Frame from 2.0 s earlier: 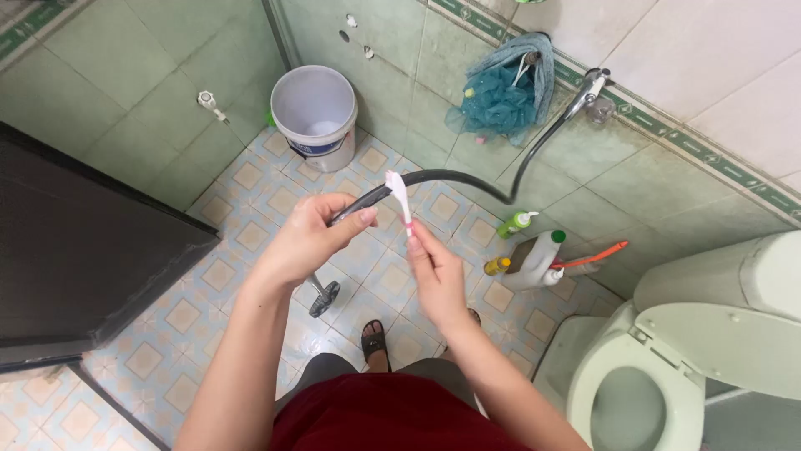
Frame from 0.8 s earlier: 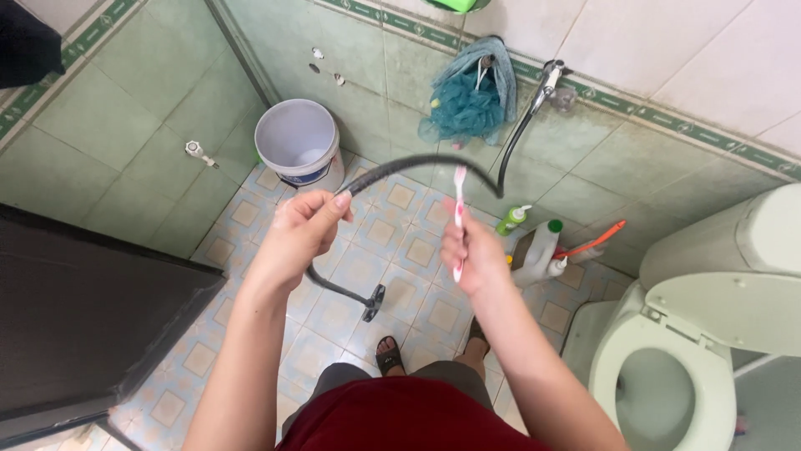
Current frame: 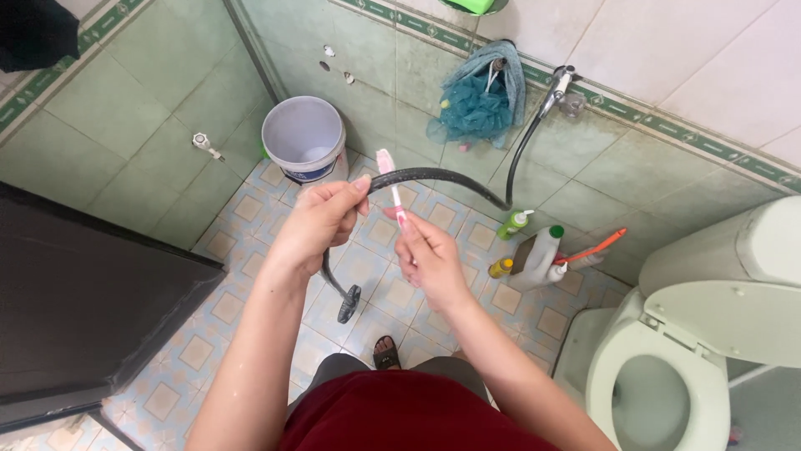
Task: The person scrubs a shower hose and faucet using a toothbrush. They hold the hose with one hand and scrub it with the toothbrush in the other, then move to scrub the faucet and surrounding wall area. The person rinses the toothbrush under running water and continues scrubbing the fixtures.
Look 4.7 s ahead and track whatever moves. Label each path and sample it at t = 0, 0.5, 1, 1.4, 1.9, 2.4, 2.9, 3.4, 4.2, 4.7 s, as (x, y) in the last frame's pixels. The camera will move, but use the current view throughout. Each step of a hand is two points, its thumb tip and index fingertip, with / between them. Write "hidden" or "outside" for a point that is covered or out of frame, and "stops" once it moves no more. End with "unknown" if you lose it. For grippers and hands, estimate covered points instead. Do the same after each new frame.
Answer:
pink and white toothbrush: (398, 204) (462, 210) (413, 213) (411, 215) (486, 206) (524, 194) (573, 163) (575, 152) (553, 191) (545, 188)
black shower hose with shower head: (407, 174) (404, 163) (416, 162) (411, 158) (419, 184) (479, 179) (570, 151) (564, 162) (559, 159) (525, 183)
left hand: (360, 181)/(360, 212) (360, 169)/(360, 207) (375, 166)/(376, 201) (371, 171)/(370, 201) (388, 207)/(376, 224) (463, 204)/(436, 216) (570, 157)/(556, 177) (578, 172)/(566, 184) (545, 183)/(544, 183) (523, 201)/(525, 189)
right hand: (413, 222)/(397, 209) (468, 211)/(452, 198) (428, 221)/(405, 209) (422, 229)/(403, 215) (491, 207)/(472, 197) (534, 190)/(508, 185) (581, 158)/(567, 171) (575, 140)/(568, 156) (567, 204)/(564, 214) (555, 200)/(549, 206)

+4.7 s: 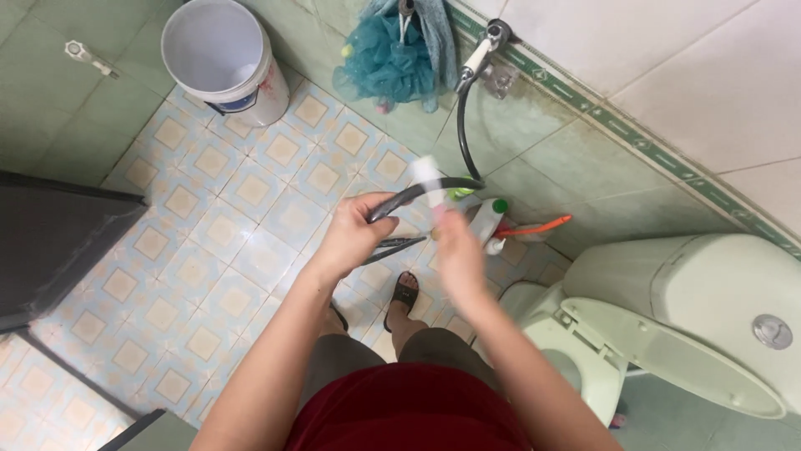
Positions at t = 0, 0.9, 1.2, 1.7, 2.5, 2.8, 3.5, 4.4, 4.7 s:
pink and white toothbrush: (437, 200) (452, 193) (467, 194) (472, 209) (417, 231) (446, 212) (441, 215) (400, 222) (395, 233)
black shower hose with shower head: (403, 197) (383, 181) (405, 211) (410, 181) (416, 173) (403, 180) (397, 184) (402, 175) (402, 178)
left hand: (395, 222)/(402, 204) (366, 223)/(375, 202) (383, 257)/(393, 245) (391, 191)/(386, 216) (396, 185)/(384, 206) (391, 201)/(381, 204) (397, 200)/(385, 180) (402, 193)/(369, 147) (405, 195)/(390, 209)
right hand: (442, 220)/(440, 221) (453, 208)/(442, 226) (463, 177)/(442, 191) (474, 204)/(458, 210) (417, 223)/(396, 231) (447, 213)/(427, 211) (445, 214)/(425, 211) (412, 239)/(401, 227) (402, 247)/(394, 232)

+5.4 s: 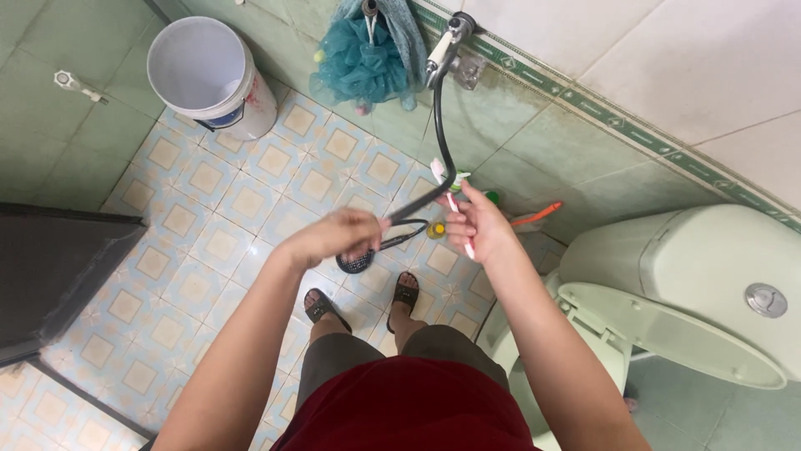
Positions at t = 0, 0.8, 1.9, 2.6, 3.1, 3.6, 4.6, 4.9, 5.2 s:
pink and white toothbrush: (453, 207) (453, 196) (438, 165) (436, 125) (444, 150) (400, 179) (456, 130) (457, 130) (451, 115)
black shower hose with shower head: (411, 208) (418, 175) (366, 165) (352, 164) (372, 176) (380, 210) (411, 152) (415, 157) (415, 157)
left hand: (387, 225)/(375, 247) (404, 165)/(410, 187) (344, 176)/(330, 209) (339, 173)/(327, 203) (351, 189)/(341, 213) (377, 185)/(382, 202) (408, 159)/(404, 181) (413, 164)/(408, 185) (415, 166)/(409, 189)
right hand: (462, 184)/(437, 195) (462, 209)/(456, 208) (441, 169)/(442, 170) (449, 131)/(452, 132) (453, 156)/(455, 166) (389, 193)/(395, 201) (469, 139)/(472, 144) (464, 139)/(466, 146) (459, 124)/(456, 122)

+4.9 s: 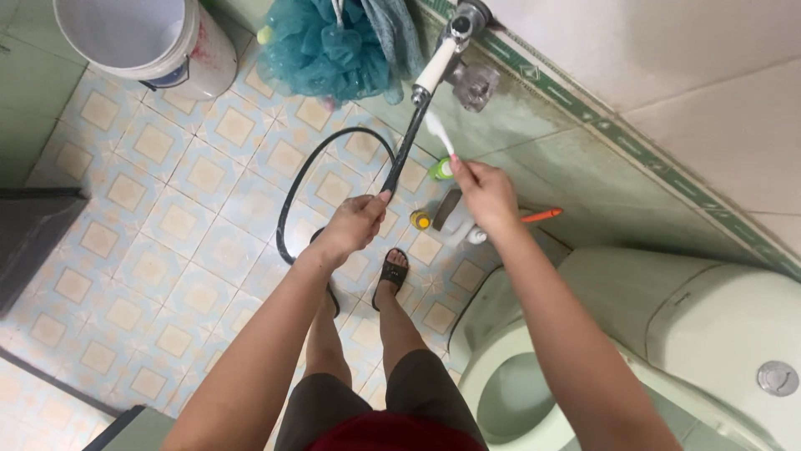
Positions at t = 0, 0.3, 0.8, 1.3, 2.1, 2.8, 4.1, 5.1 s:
pink and white toothbrush: (448, 145) (441, 129) (456, 109) (401, 206) (424, 155) (386, 190) (277, 234) (266, 260)
black shower hose with shower head: (390, 184) (391, 184) (386, 184) (379, 179) (373, 188) (341, 208) (262, 243) (240, 235)
left hand: (388, 194)/(380, 220) (390, 196)/(381, 224) (384, 194)/(375, 224) (375, 190)/(368, 219) (375, 200)/(366, 218) (350, 219)/(338, 220) (259, 260)/(254, 256) (228, 256)/(232, 246)
right hand: (456, 160)/(458, 165) (451, 144)/(448, 135) (461, 131)/(454, 123) (412, 214)/(400, 213) (453, 181)/(444, 172) (422, 222)/(399, 191) (295, 270)/(287, 246) (274, 280)/(267, 260)

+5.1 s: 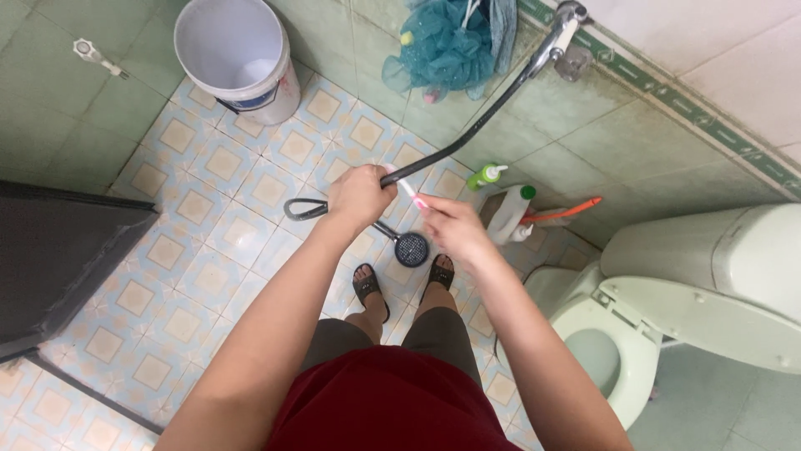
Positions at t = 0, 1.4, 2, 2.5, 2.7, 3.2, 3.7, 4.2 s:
pink and white toothbrush: (414, 197) (386, 193) (367, 179) (307, 156) (358, 121) (461, 98) (524, 168) (559, 153)
black shower hose with shower head: (400, 173) (389, 158) (367, 156) (324, 173) (322, 158) (384, 137) (466, 175) (455, 189)
left hand: (394, 188)/(389, 185) (375, 179)/(367, 174) (326, 182)/(317, 185) (328, 184)/(321, 174) (286, 181)/(276, 183) (347, 159)/(334, 167) (442, 183)/(444, 177) (437, 186)/(436, 183)
right hand: (422, 211)/(412, 199) (395, 214)/(392, 194) (377, 203)/(369, 182) (338, 184)/(322, 150) (367, 164)/(370, 148) (448, 143)/(452, 135) (508, 178)/(497, 163) (552, 168)/(540, 163)

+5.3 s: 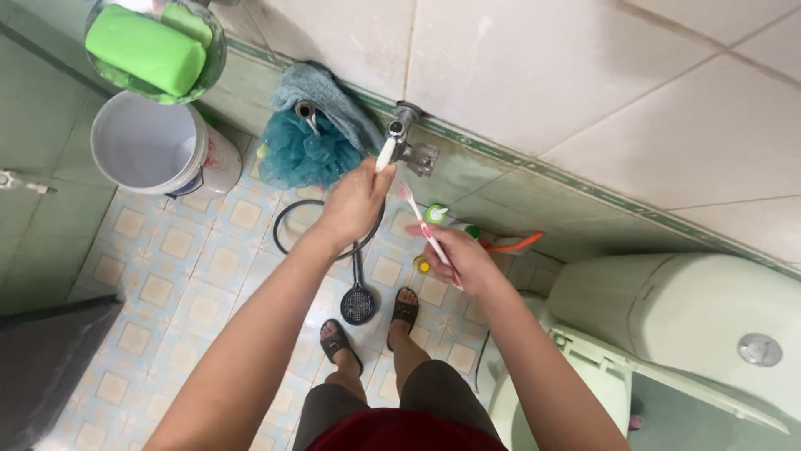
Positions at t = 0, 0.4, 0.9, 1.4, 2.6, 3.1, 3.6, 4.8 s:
pink and white toothbrush: (429, 234) (448, 205) (462, 183) (424, 179) (437, 194) (437, 150) (421, 201) (423, 199)
left hand: (392, 168)/(382, 174) (404, 137)/(385, 146) (407, 136)/(383, 147) (409, 136)/(383, 151) (411, 137)/(381, 150) (409, 136)/(378, 150) (410, 138)/(378, 151) (407, 148)/(392, 122)
right hand: (431, 221)/(409, 226) (455, 219)/(454, 216) (475, 195)/(476, 191) (441, 188)/(437, 185) (445, 206)/(440, 208) (449, 163)/(453, 172) (429, 192)/(419, 211) (414, 220)/(426, 205)

